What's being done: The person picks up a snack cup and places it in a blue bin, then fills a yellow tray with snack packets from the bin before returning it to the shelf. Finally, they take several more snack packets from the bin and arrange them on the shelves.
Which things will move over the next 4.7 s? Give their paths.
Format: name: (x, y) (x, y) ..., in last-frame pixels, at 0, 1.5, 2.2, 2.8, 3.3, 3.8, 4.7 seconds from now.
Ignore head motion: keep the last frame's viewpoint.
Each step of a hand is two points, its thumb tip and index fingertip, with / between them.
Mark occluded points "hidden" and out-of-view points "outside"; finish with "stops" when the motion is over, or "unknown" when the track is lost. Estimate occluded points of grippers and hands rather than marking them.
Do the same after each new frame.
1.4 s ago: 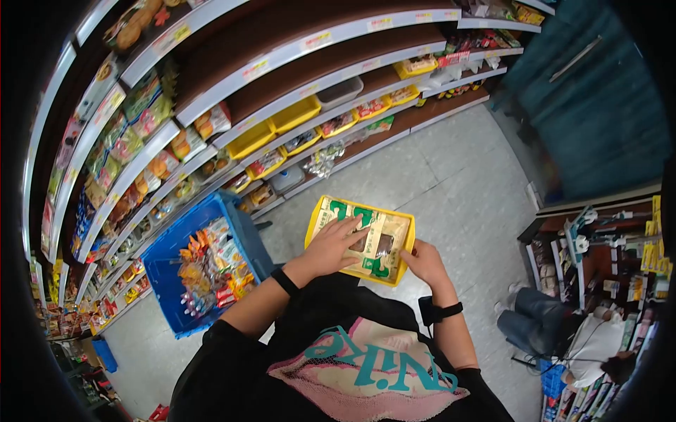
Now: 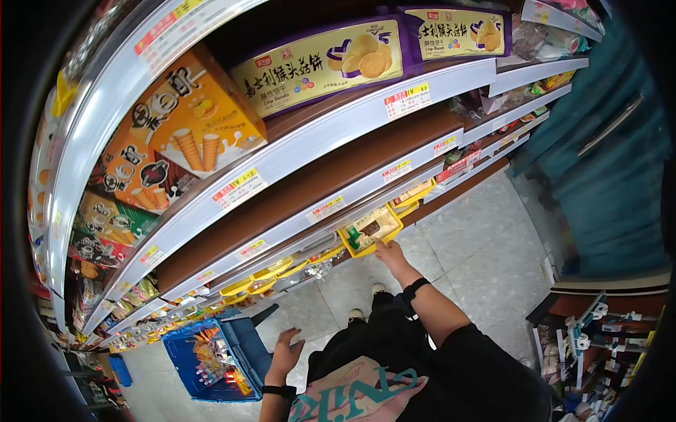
yellow tray of snack packets: (371, 230) (363, 217) stops
left hand: (303, 343)/(299, 332) (269, 366)/(266, 360) (249, 368)/(235, 359) (256, 377)/(240, 366) (247, 394)/(240, 385) (231, 395)/(232, 392) (222, 356)/(219, 349)
right hand: (374, 239)/(374, 244) (418, 301)/(418, 305) (422, 362)/(422, 363) (405, 395)/(404, 393) (389, 398)/(389, 396) (294, 387)/(296, 385) outside

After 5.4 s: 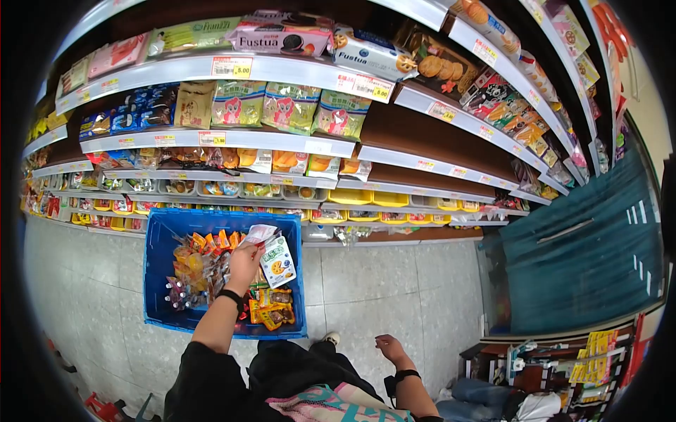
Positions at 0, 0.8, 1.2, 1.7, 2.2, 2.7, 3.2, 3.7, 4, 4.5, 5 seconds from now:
white blueberry biscuit packet: (277, 262) (411, 332) (451, 329) (494, 267) (499, 233) (514, 215) (514, 214) (505, 229) (505, 232) (513, 218) (522, 180)
white strawberry biscuit packets: (260, 236) (416, 308) (467, 305) (503, 244) (501, 213) (512, 193) (512, 211) (508, 218) (510, 218) (511, 185) (497, 165)
left hand: (264, 253)/(258, 253) (409, 325)/(400, 319) (460, 317)/(450, 314) (498, 252)/(492, 252) (498, 220)/(491, 218) (511, 207)/(507, 204) (509, 207)/(506, 207) (504, 211)/(500, 214) (507, 206)/(503, 209) (511, 172)/(509, 175) (498, 144)/(491, 139)
right hand: (375, 340)/(377, 339) (415, 343)/(408, 321) (447, 343)/(442, 320) (495, 280)/(492, 271) (502, 244)/(497, 236) (514, 225)/(509, 212) (518, 222)/(513, 216) (511, 234)/(507, 233) (511, 238)/(507, 237) (518, 224)/(515, 222) (525, 185)/(518, 185)

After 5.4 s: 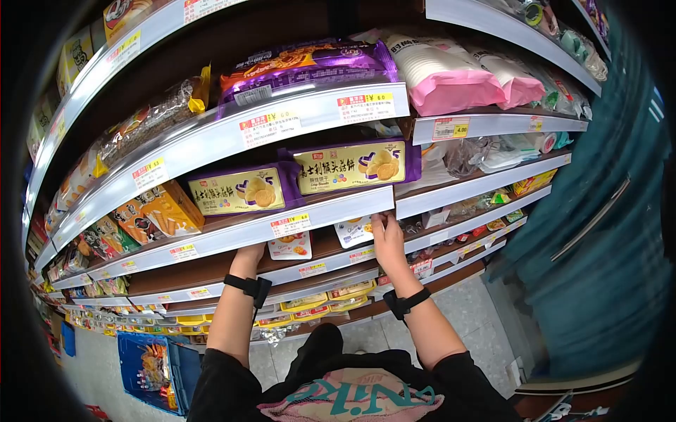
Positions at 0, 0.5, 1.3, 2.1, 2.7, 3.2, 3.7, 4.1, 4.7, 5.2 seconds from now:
white blueberry biscuit packet: (356, 228) (352, 229) (354, 231) (355, 231) (356, 232) (355, 232) (351, 236) (342, 233) stops
white strawberry biscuit packets: (290, 244) (297, 247) (311, 243) (310, 247) (308, 246) (311, 244) (307, 246) (302, 241) stops
left hand: (270, 219)/(269, 211) (289, 235)/(289, 229) (316, 245)/(301, 228) (274, 228)/(273, 221) (279, 225)/(279, 218) (287, 243)/(281, 231) (299, 268)/(274, 240) (256, 339)/(256, 324) (246, 394)/(247, 386) outside
right hand: (373, 216)/(375, 216) (361, 235)/(374, 215) (362, 236)/(371, 213) unknown

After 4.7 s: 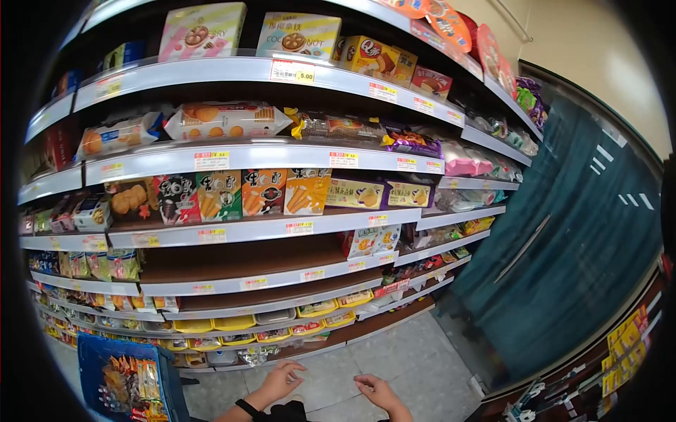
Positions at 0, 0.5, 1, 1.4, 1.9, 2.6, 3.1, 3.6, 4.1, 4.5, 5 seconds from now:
left hand: (301, 382)/(304, 372) outside outside outside outside outside (127, 412)/(130, 410) (142, 389)/(138, 377) (153, 382)/(137, 373) stops
right hand: (356, 387)/(356, 380) outside outside outside outside outside outside stops

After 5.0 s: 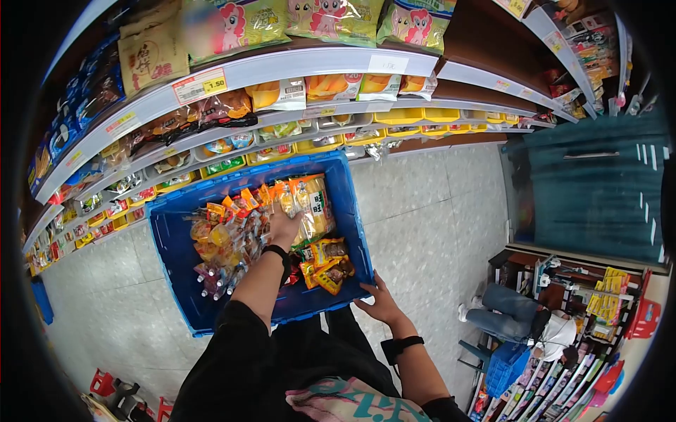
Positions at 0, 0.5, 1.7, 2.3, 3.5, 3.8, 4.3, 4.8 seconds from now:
stack of orange rice cracker bags: (303, 210) (299, 237) (463, 258) (492, 184) (542, 128) (535, 119) (519, 111) (518, 108)
orange rice cracker bag: hidden hidden (503, 268) (517, 198) (559, 144) (554, 132) (544, 115) (534, 111)
left hand: (301, 213)/(276, 203) (291, 247)/(271, 228) (458, 260)/(449, 245) (494, 185)/(485, 175) (540, 120)/(530, 117) (532, 104)/(521, 100) (513, 91)/(506, 90) (513, 101)/(505, 97)
right hand: (354, 303)/(361, 284) (366, 292)/(369, 274) (504, 279)/(495, 272) (518, 212)/(508, 207) (560, 155)/(555, 151) (556, 142)/(550, 136) (544, 117)/(545, 111) (534, 110)/(535, 108)

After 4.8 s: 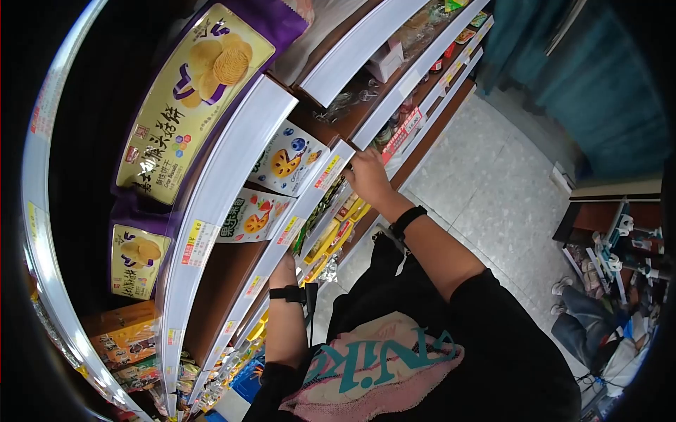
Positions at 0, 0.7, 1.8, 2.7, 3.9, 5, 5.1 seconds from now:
stack of orange rice cracker bags: (307, 232) hidden (321, 213) (319, 208) (303, 232) hidden hidden
orange rice cracker bag: (334, 193) (337, 196) (344, 188) (339, 182) (348, 171) stops
right hand: (345, 172)/(346, 161) (341, 190)/(337, 178) (354, 191)/(341, 172) (362, 191)/(344, 170) (444, 246)/(439, 238) (350, 334)/(349, 324) (343, 344)/(343, 335)

